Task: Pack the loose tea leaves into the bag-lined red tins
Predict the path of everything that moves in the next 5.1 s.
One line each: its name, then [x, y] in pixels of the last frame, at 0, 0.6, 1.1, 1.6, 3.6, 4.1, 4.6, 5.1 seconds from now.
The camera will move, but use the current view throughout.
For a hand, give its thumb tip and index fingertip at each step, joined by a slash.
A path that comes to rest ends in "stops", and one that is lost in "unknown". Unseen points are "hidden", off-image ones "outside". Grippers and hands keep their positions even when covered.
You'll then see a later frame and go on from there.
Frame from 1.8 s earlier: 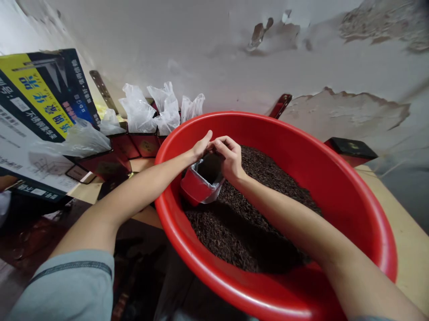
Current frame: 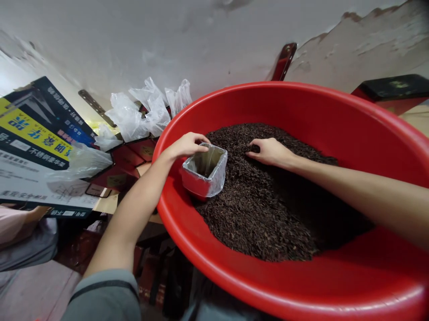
red tin lined with a plastic bag: [204, 171] [206, 160] [214, 160] [212, 160] [208, 158] [211, 161] [214, 165] [217, 169]
left hand: [209, 150]/[212, 147] [189, 140]/[192, 140] [204, 134]/[204, 143] [203, 135]/[204, 145] [195, 139]/[195, 145] unknown
right hand: [246, 153]/[248, 148] [246, 141]/[249, 136] [217, 95]/[223, 102] [206, 99]/[212, 107] unknown

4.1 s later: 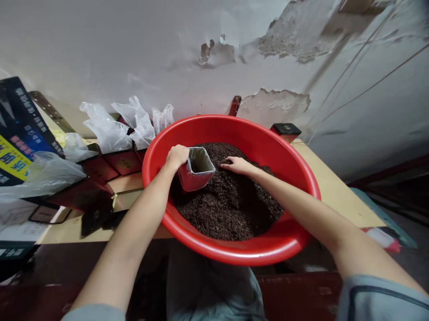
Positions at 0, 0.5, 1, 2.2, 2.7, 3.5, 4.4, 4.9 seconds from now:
red tin lined with a plastic bag: [194, 171] [197, 174] [200, 177] [204, 177] [202, 179] [201, 176] [203, 179] [203, 176]
right hand: [221, 165]/[224, 162] [221, 159]/[219, 154] [218, 171]/[210, 168] [223, 147]/[222, 153] [215, 169]/[209, 160] [221, 168]/[225, 171] [215, 170]/[207, 167] [217, 178]/[222, 171]

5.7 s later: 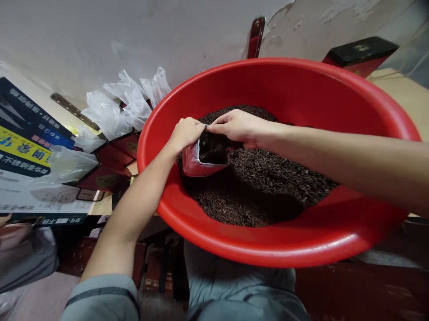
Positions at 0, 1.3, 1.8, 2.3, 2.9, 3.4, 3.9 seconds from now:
red tin lined with a plastic bag: [204, 154] [182, 155] [185, 159] [184, 158] [197, 157] [192, 160] [192, 157]
left hand: [201, 128]/[200, 137] [172, 141]/[173, 137] [171, 146]/[172, 140] [172, 144]/[181, 137] [192, 137]/[206, 119] [189, 130]/[188, 129] [190, 134]/[198, 126]
right hand: [199, 127]/[207, 136] [227, 141]/[233, 133] [225, 154]/[228, 141] [221, 157]/[228, 146] [218, 129]/[217, 126] [185, 147]/[180, 145] [187, 132]/[186, 127]

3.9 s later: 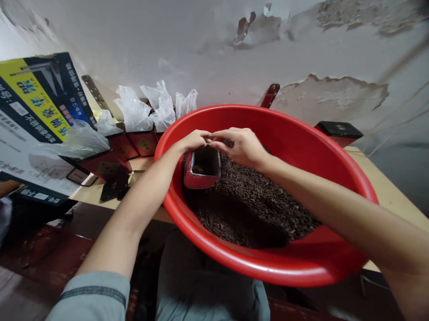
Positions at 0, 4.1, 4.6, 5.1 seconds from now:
left hand: [207, 147]/[215, 142] [198, 147]/[209, 146] stops

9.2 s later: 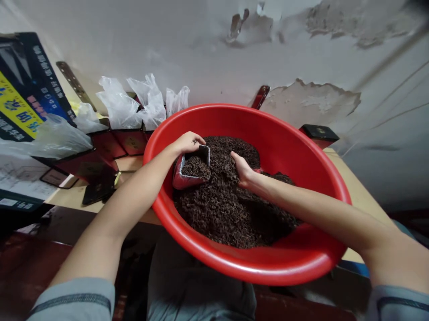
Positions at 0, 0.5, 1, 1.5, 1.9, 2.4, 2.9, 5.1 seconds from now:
left hand: [194, 148]/[205, 145] [194, 148]/[204, 145] [194, 147]/[204, 145] [194, 148]/[205, 146] [196, 149]/[205, 147] [194, 147]/[205, 147] [194, 147]/[206, 146] [198, 125]/[205, 137]
right hand: [229, 151]/[213, 155] [228, 139]/[206, 143] [216, 129]/[195, 140] [254, 149]/[256, 155] [231, 162]/[234, 171] [224, 160]/[211, 165] [229, 140]/[213, 144] [223, 144]/[212, 142]

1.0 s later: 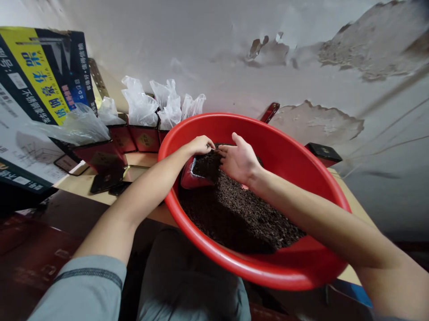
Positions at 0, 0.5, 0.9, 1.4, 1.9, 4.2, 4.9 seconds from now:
left hand: [205, 149]/[215, 149] [205, 150]/[215, 150] [207, 151]/[215, 151] [206, 149]/[215, 150] [205, 149]/[217, 150] [212, 129]/[216, 142] [207, 125]/[216, 138]
right hand: [232, 134]/[209, 142] [261, 159]/[261, 165] [237, 168]/[239, 178] [232, 165]/[218, 169] [240, 147]/[224, 149] [235, 149]/[225, 146] [204, 151]/[203, 137]

